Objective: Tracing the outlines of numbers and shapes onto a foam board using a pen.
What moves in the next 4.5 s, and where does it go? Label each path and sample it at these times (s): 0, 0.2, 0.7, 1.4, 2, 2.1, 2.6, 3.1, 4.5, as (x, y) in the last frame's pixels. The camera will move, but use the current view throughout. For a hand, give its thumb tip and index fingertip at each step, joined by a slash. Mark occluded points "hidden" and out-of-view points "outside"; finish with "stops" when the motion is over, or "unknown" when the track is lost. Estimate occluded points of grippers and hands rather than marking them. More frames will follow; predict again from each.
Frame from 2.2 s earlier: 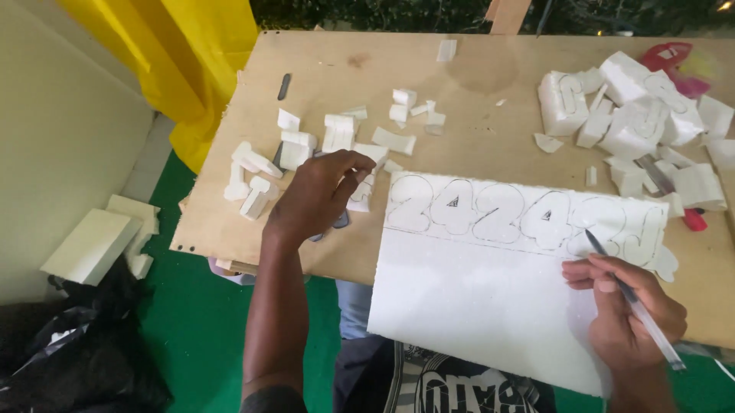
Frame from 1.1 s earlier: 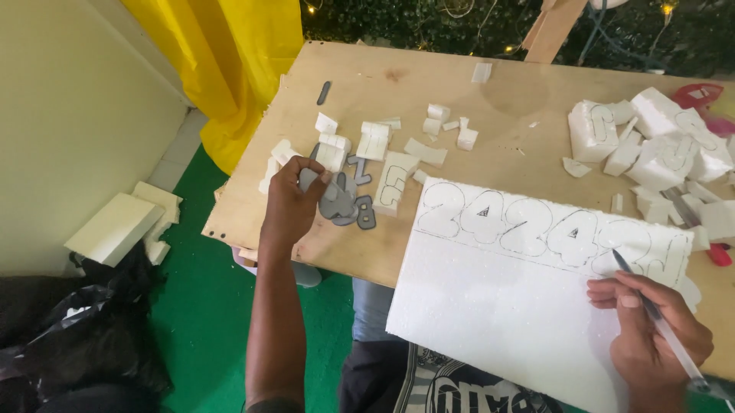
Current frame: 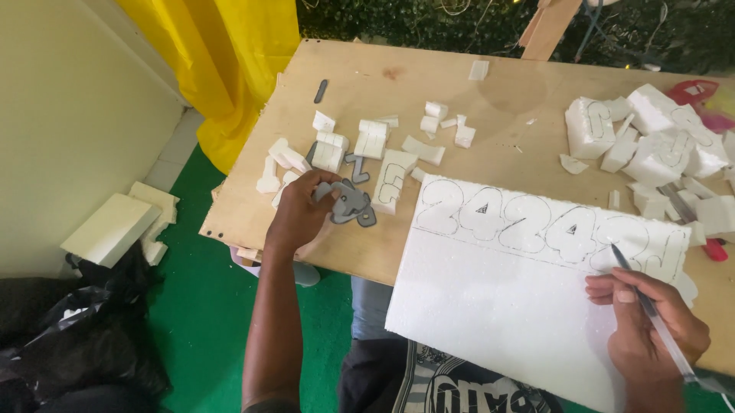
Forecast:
clear ballpoint pen: (653, 314) (653, 314) (652, 310) (650, 311) (651, 314) (651, 313) (646, 311) (646, 312) (676, 321)
gray number 4 stencil: (328, 192) (333, 192) (343, 179) (418, 182) (591, 240) (586, 240) (574, 240) stops
left hand: (335, 191)/(338, 183) (328, 187)/(334, 182) (325, 176)/(327, 171) (410, 168)/(399, 163) (583, 240)/(619, 221) (577, 240)/(610, 222) (566, 239)/(602, 218) (563, 240)/(594, 219) (563, 245)/(579, 236)
right hand: (619, 281)/(614, 269) (619, 281)/(615, 271) (621, 280)/(615, 268) (619, 286)/(616, 269) (623, 296)/(614, 275) (621, 296)/(615, 274) (618, 296)/(610, 273) (619, 295)/(610, 273) (638, 299)/(627, 277)

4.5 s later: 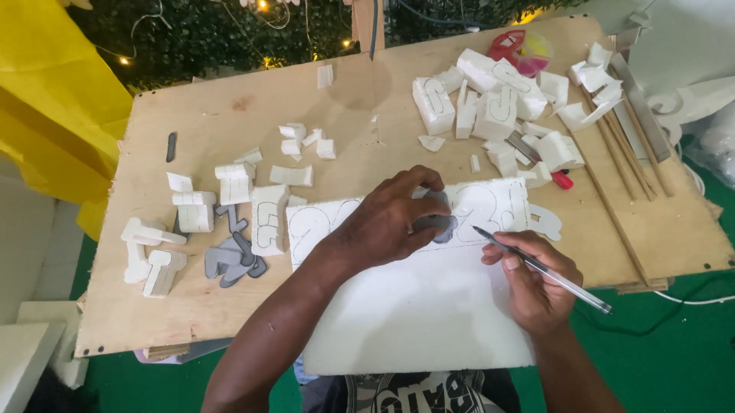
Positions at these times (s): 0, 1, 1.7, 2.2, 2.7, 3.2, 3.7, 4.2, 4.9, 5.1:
clear ballpoint pen: (542, 268) (491, 273) (490, 272) (501, 266) (497, 268) (507, 270) (519, 267) stops
right hand: (509, 259)/(495, 240) (458, 267)/(462, 253) (458, 267)/(462, 253) (469, 266)/(470, 252) (464, 267)/(468, 255) (472, 266)/(473, 255) (483, 259)/(485, 252) stops

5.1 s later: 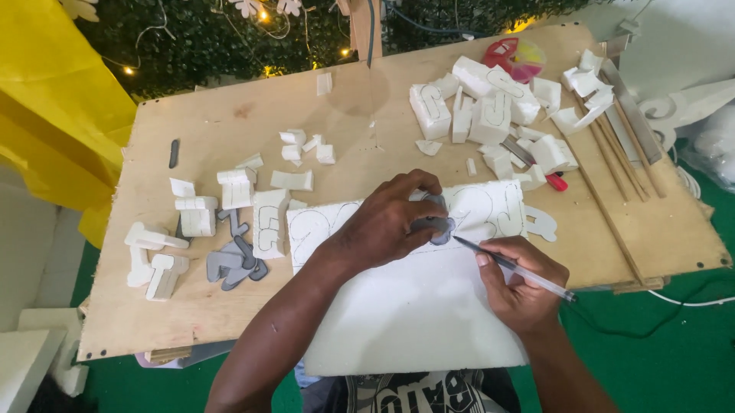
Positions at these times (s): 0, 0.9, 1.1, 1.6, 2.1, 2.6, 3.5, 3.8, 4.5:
clear ballpoint pen: (513, 267) (506, 266) (507, 268) (511, 262) (513, 262) (519, 259) (487, 273) (487, 277) (471, 299)
right hand: (479, 257)/(481, 250) (472, 258)/(476, 248) (475, 259)/(475, 250) (472, 259)/(473, 253) (474, 255)/(475, 251) (480, 253)/(482, 248) (455, 263)/(459, 255) (457, 269)/(459, 259) (446, 283)/(444, 274)

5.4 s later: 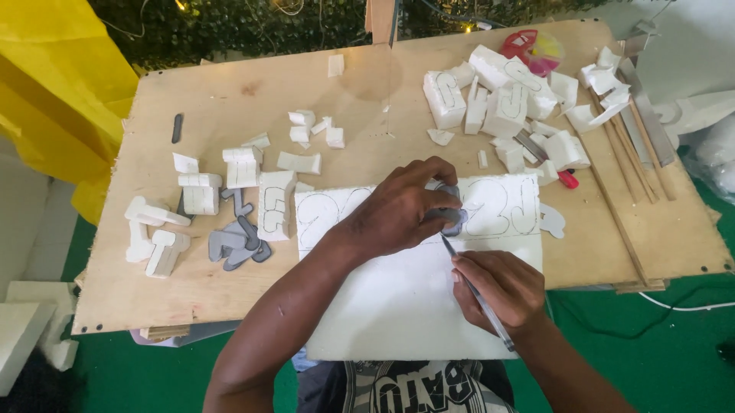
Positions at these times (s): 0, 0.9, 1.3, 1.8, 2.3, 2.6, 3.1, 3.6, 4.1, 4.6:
clear ballpoint pen: (478, 293) (480, 290) (483, 292) (477, 287) (481, 289) (498, 295) (545, 281) (537, 280) (534, 289) (535, 277)
gray number 4 stencil: (449, 210) (448, 210) (449, 212) (449, 210) (449, 211) (448, 211) (442, 207) (435, 202) (380, 153) (333, 190)
left hand: (445, 221)/(456, 207) (445, 222)/(455, 208) (445, 223)/(456, 209) (445, 223)/(455, 209) (445, 222)/(454, 209) (446, 219)/(456, 211) (437, 206)/(451, 196) (419, 186)/(442, 183) (361, 138)/(366, 126) (315, 176)/(320, 165)
right hand: (452, 274)/(452, 265) (456, 272)/(455, 263) (460, 271)/(459, 264) (454, 266)/(453, 257) (457, 270)/(456, 261) (467, 269)/(470, 266) (518, 261)/(507, 239) (512, 262)/(503, 239) (508, 266)/(495, 249) (515, 259)/(497, 240)

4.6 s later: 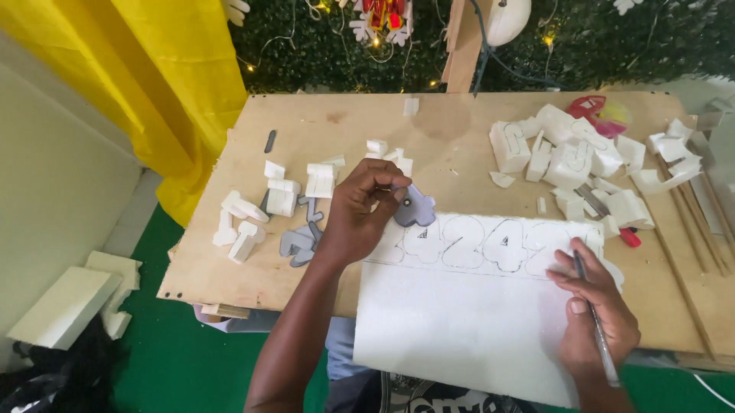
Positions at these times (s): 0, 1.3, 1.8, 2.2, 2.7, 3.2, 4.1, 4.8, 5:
clear ballpoint pen: (595, 319) (634, 329) (653, 307) (645, 309) (641, 315) (632, 315) (622, 319) (600, 315) (598, 317)
gray number 4 stencil: (413, 206) (399, 231) (404, 229) (401, 231) (401, 233) (397, 235) (423, 239) (423, 244) (426, 248)
left hand: (400, 193)/(408, 183) (393, 213)/(404, 209) (393, 214)/(403, 206) (393, 215)/(405, 206) (395, 226)/(402, 205) (395, 230)/(404, 209) (426, 235)/(429, 214) (424, 241)/(429, 217) (426, 246)/(431, 220)
right hand: (575, 298)/(557, 278) (702, 351)/(605, 285) (698, 309)/(629, 273) (674, 302)/(619, 277) (664, 306)/(614, 279) (646, 306)/(602, 280) (623, 304)/(589, 279) (587, 292)/(571, 275) (578, 295)/(566, 278)

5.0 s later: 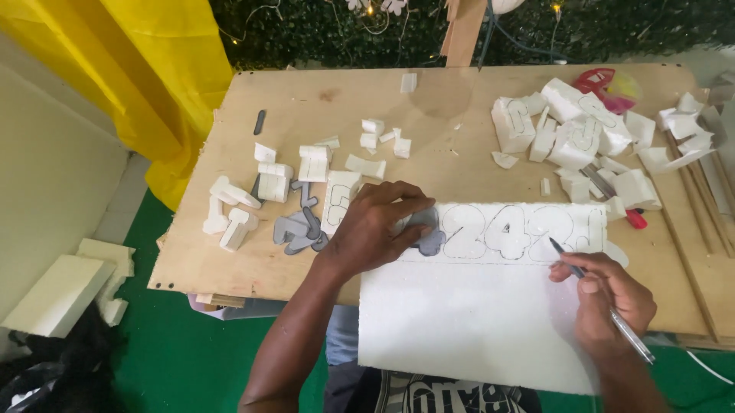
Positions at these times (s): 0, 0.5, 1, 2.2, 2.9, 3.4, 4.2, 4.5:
clear ballpoint pen: (602, 299) (598, 291) (520, 296) (481, 307) (479, 306) (478, 304) (487, 300) (486, 300)
gray number 4 stencil: (425, 232) (434, 228) (437, 235) stops
white foam board with traced numbers: (481, 294) (481, 294) (491, 308) (495, 302) stops
left hand: (425, 229)/(430, 202) (435, 225)/(440, 202) (435, 232)/(439, 208) (434, 235)/(439, 208) (434, 237)/(437, 209) (434, 234)/(437, 215) (433, 233)/(442, 219) (433, 245)/(441, 219)
right hand: (582, 277)/(569, 259) (571, 273)/(561, 254) (493, 291)/(486, 258) (458, 306)/(452, 277) (456, 307)/(452, 277) (456, 305)/(452, 273) (457, 303)/(459, 269) (456, 303)/(459, 267)

